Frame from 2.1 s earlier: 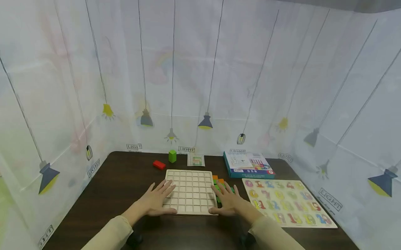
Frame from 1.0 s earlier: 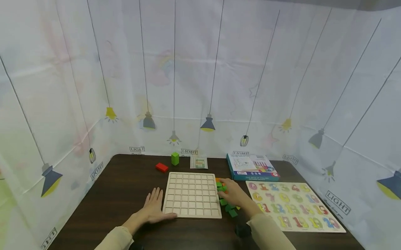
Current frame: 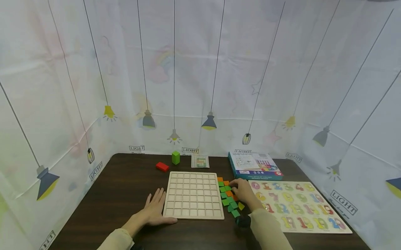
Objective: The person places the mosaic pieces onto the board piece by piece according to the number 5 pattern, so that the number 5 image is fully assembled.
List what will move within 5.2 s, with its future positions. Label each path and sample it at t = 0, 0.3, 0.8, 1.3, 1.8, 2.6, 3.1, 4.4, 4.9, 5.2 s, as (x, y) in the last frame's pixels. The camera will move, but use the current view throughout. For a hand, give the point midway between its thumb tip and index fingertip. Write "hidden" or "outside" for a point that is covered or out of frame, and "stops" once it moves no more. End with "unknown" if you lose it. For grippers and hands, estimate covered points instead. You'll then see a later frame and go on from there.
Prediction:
light green square tile: (227, 188) (227, 188) (227, 188) (227, 188) (227, 186) (227, 184) (219, 179) (206, 180) stops
right hand: (236, 184) (236, 185) (236, 186) (236, 184) (234, 183) (234, 181) (225, 176) (213, 177) (219, 175) (227, 176)

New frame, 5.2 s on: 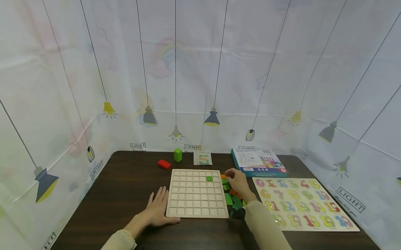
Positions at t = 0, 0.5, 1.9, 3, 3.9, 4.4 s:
light green square tile: (226, 187) (226, 187) (225, 187) (219, 180) (204, 177) (202, 177)
right hand: (231, 174) (233, 180) (231, 183) (226, 176) (211, 174) (208, 174)

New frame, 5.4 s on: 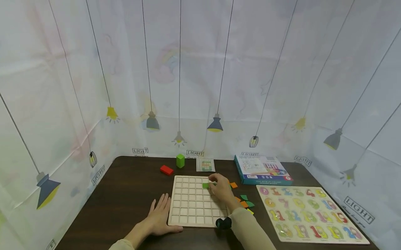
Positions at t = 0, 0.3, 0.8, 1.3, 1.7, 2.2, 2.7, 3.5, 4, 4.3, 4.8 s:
light green square tile: (227, 187) (227, 187) (227, 187) (227, 187) (227, 187) (227, 188) (227, 188) (222, 185) (214, 182) (210, 183) (204, 183)
right hand: (216, 179) (224, 179) (230, 180) (236, 182) (235, 184) (234, 184) (233, 184) (229, 180) (220, 179) (217, 179) (210, 179)

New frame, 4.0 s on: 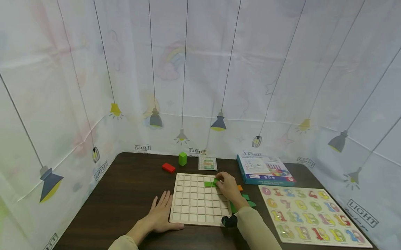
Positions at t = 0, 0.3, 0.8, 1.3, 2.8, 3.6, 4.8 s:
light green square tile: (216, 181) (212, 182) (206, 181) (201, 182) stops
right hand: (222, 178) (219, 178) (212, 178) (207, 178) (222, 181) (245, 189) (250, 189)

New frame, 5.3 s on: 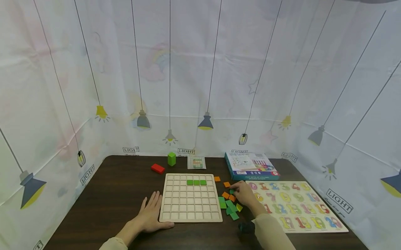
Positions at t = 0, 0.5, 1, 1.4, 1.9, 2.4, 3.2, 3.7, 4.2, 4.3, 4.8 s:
dark green quarter-circle tile: (232, 192) (231, 189) (215, 184) (207, 181) (194, 180) (185, 181) stops
right hand: (238, 188) (236, 185) (223, 179) (215, 177) (202, 176) (193, 177) (191, 179) (193, 178) (206, 177) (210, 177) (227, 177)

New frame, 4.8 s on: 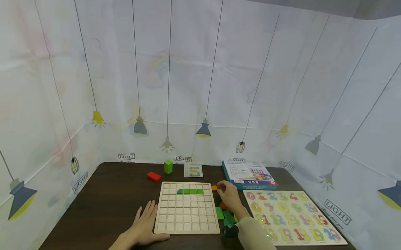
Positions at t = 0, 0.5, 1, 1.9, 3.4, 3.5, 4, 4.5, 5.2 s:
orange square tile: (224, 193) (224, 193) (224, 194) (224, 195) (199, 192) (197, 192) (185, 194) (179, 196) (179, 197)
right hand: (224, 185) (232, 188) (231, 191) (230, 191) (207, 188) (205, 188) (192, 190) (187, 192) (189, 191)

